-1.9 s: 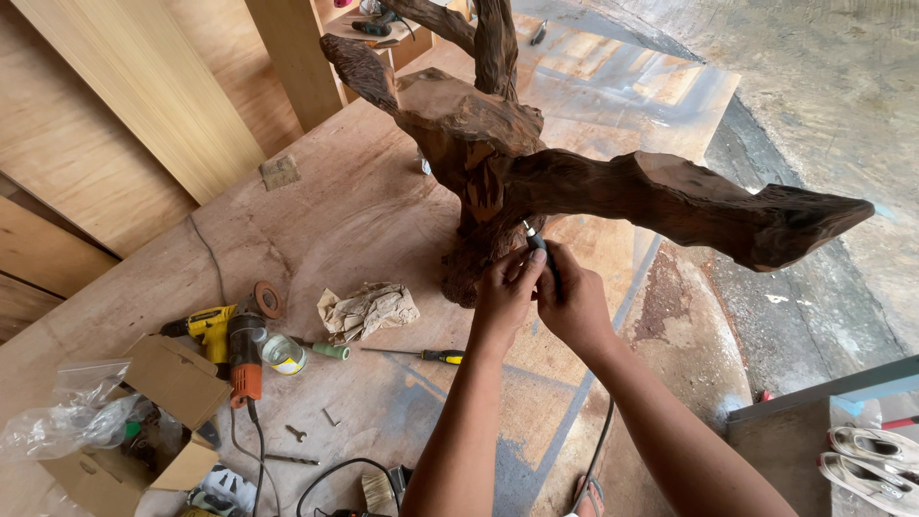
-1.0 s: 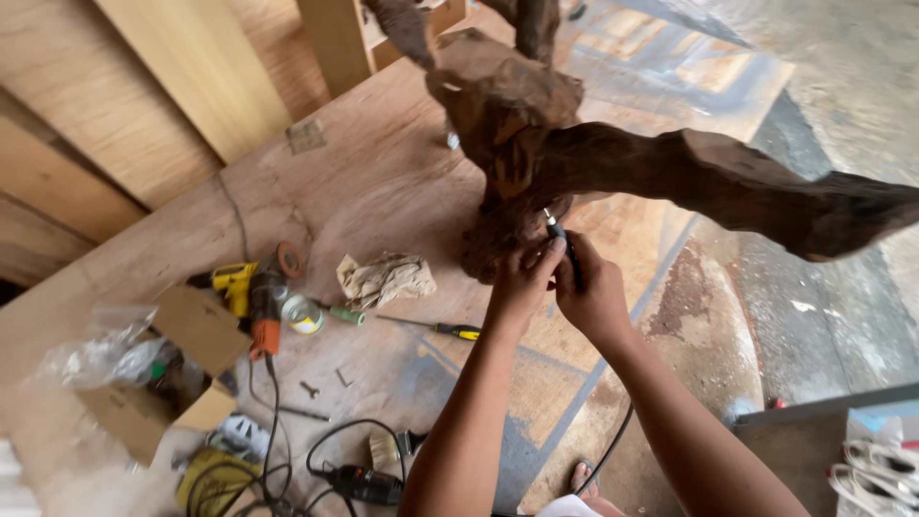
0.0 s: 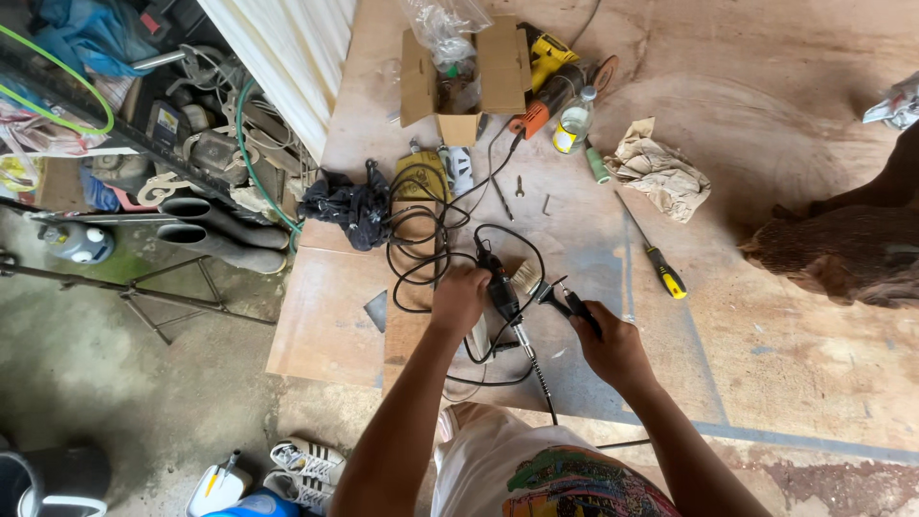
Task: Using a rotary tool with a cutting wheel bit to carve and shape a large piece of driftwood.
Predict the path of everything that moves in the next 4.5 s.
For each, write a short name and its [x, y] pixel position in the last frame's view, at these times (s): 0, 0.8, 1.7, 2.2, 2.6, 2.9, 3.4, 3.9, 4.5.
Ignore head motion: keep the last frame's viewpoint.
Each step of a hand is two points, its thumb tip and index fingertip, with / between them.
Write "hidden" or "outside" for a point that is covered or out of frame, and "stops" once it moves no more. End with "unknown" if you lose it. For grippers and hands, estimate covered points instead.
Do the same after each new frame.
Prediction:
black rotary tool with flexible shaft: [582, 312] [551, 301] [530, 291] [529, 298] [440, 232] [446, 221] [505, 266] [509, 298] [560, 292]
small cutting wheel bit: [560, 281] [529, 271] [501, 256] [492, 262] [385, 207] [391, 194] [476, 257] [503, 279] [594, 260]
left hand: [483, 279]/[487, 275] [496, 279]/[499, 269] [573, 370]/[568, 377] [560, 337]/[559, 349] [484, 246]/[494, 248] [484, 234]/[493, 234] [532, 264]/[539, 269] [529, 307]/[526, 318] [561, 298]/[576, 259]
right hand: [576, 319]/[575, 316] [544, 306]/[542, 304] [524, 307]/[524, 290] [540, 316]/[536, 302] [603, 360]/[594, 354] [725, 288]/[739, 273] [570, 301]/[569, 283] [517, 290]/[501, 268] [603, 262]/[581, 247]

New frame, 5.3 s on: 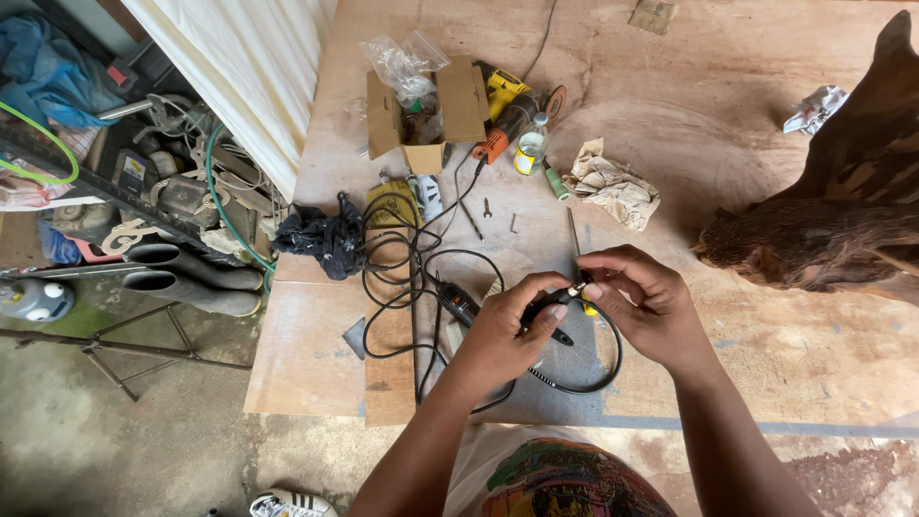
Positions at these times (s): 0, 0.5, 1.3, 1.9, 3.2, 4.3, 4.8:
black rotary tool with flexible shaft: [546, 303] [478, 323] [458, 290] [483, 265] [543, 260] [451, 319] [398, 330]
small cutting wheel bit: [583, 284] [498, 300] [466, 266] [495, 235] [571, 227] [466, 295] [412, 314]
small metal hex key: [513, 223] [513, 223] [518, 246] [523, 266] [566, 247] [432, 327] [371, 344]
left hand: [556, 310]/[566, 286] [486, 331]/[491, 311] [462, 293]/[463, 278] [490, 269]/[490, 251] [555, 266]/[556, 233] [458, 316]/[474, 295] [400, 335]/[428, 312]
right hand: [587, 287]/[579, 259] [561, 284]/[549, 274] [518, 241]/[509, 226] [537, 264]/[525, 272] [577, 250]/[582, 258] [485, 296]/[465, 281] [424, 320]/[404, 307]

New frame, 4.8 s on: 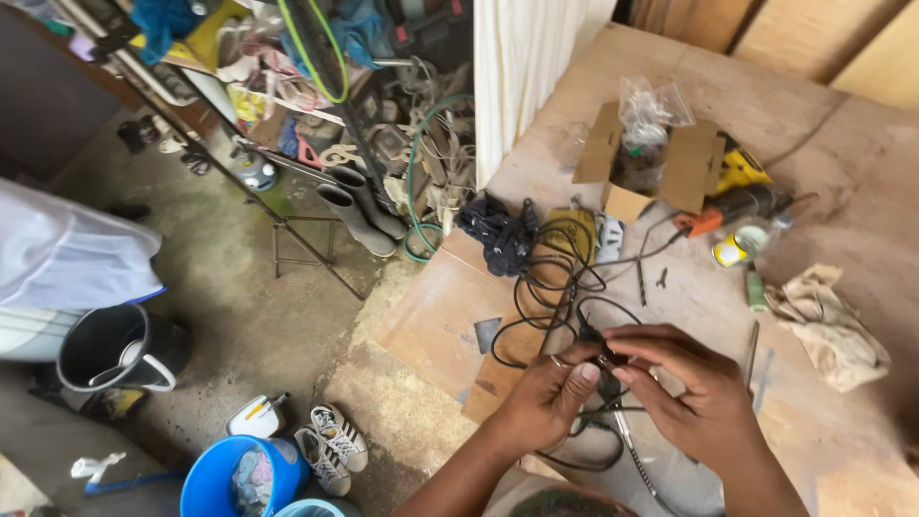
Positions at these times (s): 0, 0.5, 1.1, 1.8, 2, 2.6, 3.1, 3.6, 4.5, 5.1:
black rotary tool with flexible shaft: [586, 362] [581, 348] [591, 350] [583, 347] [577, 343] [567, 357] [556, 355] [574, 363] [612, 353] [620, 352]
small cutting wheel bit: [609, 356] [600, 335] [614, 341] [605, 339] [598, 338] [590, 351] [575, 348] [595, 358] [642, 347] [646, 348]
small metal hex key: [561, 362] [552, 338] [560, 341] [557, 339] [552, 338] [547, 351] [533, 354] [550, 358] [595, 345] [599, 345]
left hand: [594, 370]/[617, 360] [582, 347]/[610, 337] [594, 352]/[618, 343] [588, 349]/[613, 353] [578, 346]/[604, 355] [568, 361]/[595, 362] [562, 362]/[583, 348] [578, 366]/[600, 353] [622, 355]/[632, 343] [624, 356]/[635, 343]
right hand: [620, 369]/[608, 347] [610, 350]/[609, 318] [629, 348]/[612, 326] [611, 353]/[608, 339] [611, 340]/[597, 332] [600, 349]/[603, 348] [605, 341]/[598, 348] [612, 352]/[620, 360] [653, 348]/[656, 355] [654, 350]/[659, 359]

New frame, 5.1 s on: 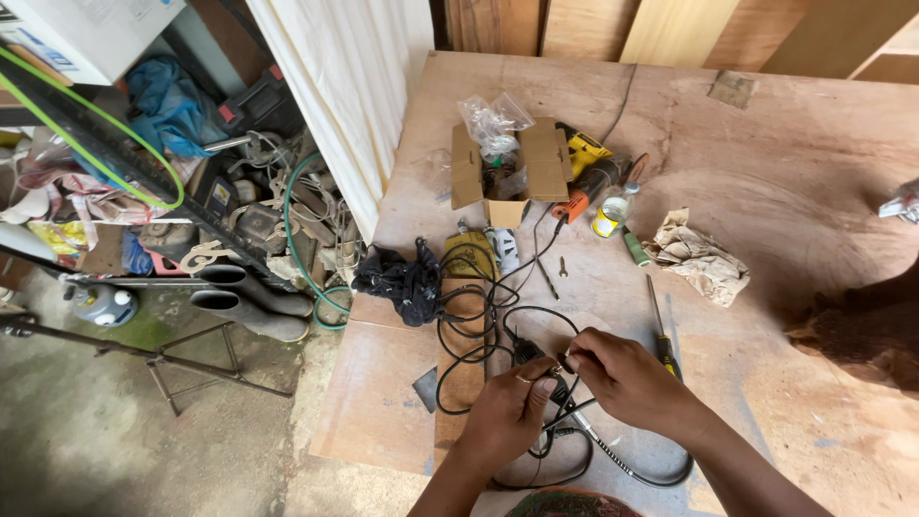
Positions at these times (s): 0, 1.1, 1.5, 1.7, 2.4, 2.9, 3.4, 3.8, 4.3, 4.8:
black rotary tool with flexible shaft: [546, 376] [510, 309] [519, 298] [519, 295] [522, 285] stops
small cutting wheel bit: [566, 362] hidden hidden hidden hidden [567, 271] [587, 282] [579, 357] [572, 392] [617, 410]
small metal hex key: [526, 378] [528, 285] [534, 271] [533, 271] hidden hidden hidden hidden hidden hidden
chisel with green handle: [633, 244] [633, 244] [633, 244] [633, 244] [630, 243] [633, 255] [653, 292] [608, 351] [602, 374] [659, 408]
left hand: [551, 382]/[555, 360] [522, 295]/[518, 320] [530, 297]/[519, 300] [528, 292]/[517, 297] [556, 275]/[552, 278] [562, 279]/[560, 283] [585, 284]/[579, 290] [580, 365]/[586, 363] [561, 390]/[566, 386] [603, 414]/[601, 412]
right hand: [573, 359]/[581, 365] [616, 390]/[615, 405] [698, 371]/[684, 364] [707, 356]/[698, 348] [628, 260]/[631, 250] [631, 259]/[636, 260] [626, 303]/[632, 294] [582, 360]/[582, 358] [581, 392]/[582, 391] [636, 417]/[633, 418]

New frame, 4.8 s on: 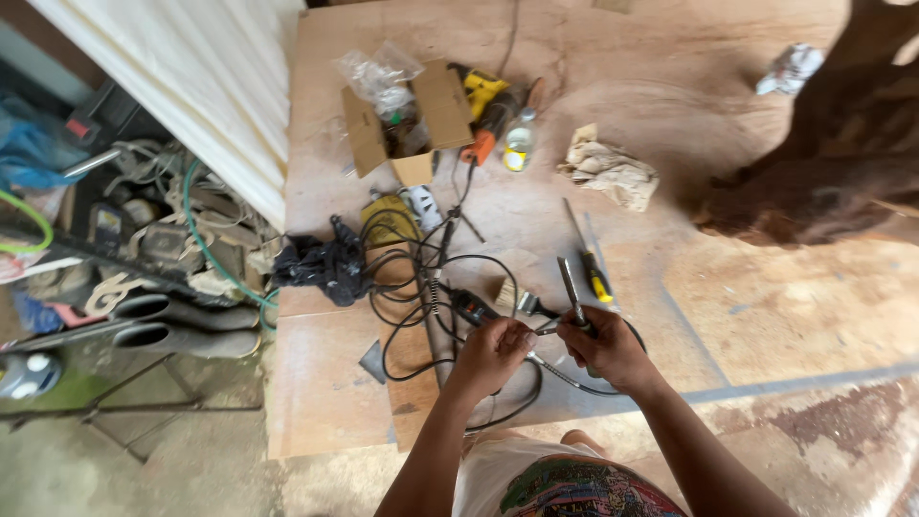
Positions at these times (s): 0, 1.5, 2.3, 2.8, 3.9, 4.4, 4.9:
small cutting wheel bit: [543, 329] outside outside outside stops
chisel with green handle: [579, 316] outside outside outside outside stops
left hand: [529, 336]/[529, 335] outside outside outside outside stops
right hand: [562, 331]/[560, 333] outside outside outside outside stops

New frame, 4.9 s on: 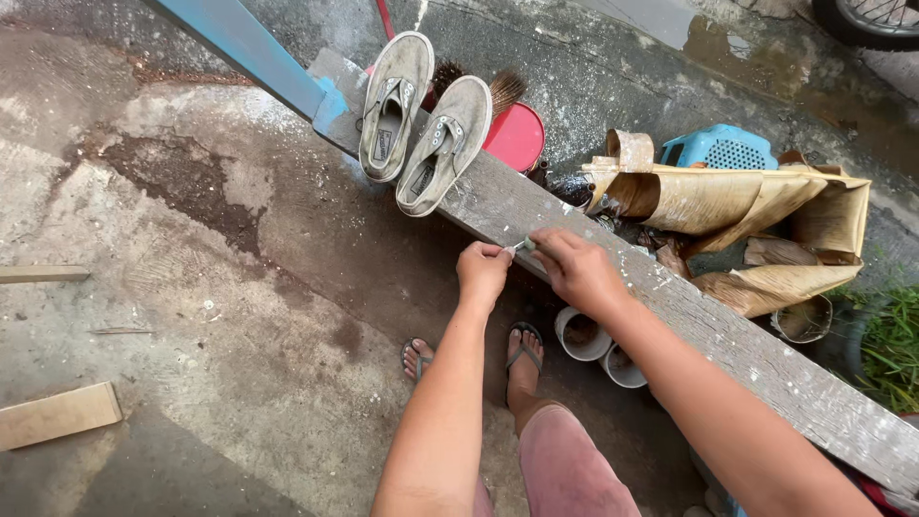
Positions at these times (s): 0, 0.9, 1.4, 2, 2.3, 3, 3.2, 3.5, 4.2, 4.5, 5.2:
small cutting wheel bit: [514, 247] [515, 246] [508, 247] [510, 247] [515, 246] [512, 245] [512, 252] [518, 327] outside hidden outside
chisel with green handle: [543, 247] [580, 224] [581, 233] [546, 226] [543, 228] [542, 239] [576, 225] [600, 350] hidden hidden outside
left hand: [506, 254]/[504, 255] [505, 253]/[503, 255] [498, 255]/[494, 253] [506, 254]/[501, 253] [508, 252]/[503, 251] [507, 250]/[503, 249] [504, 258]/[499, 257] [503, 340]/[507, 326] outside unknown
right hand: [534, 249]/[533, 244] [568, 223]/[567, 211] [572, 232]/[568, 220] [536, 230]/[538, 232] [535, 230]/[534, 226] [532, 239]/[536, 235] [561, 227]/[560, 222] [567, 331]/[554, 324] unknown

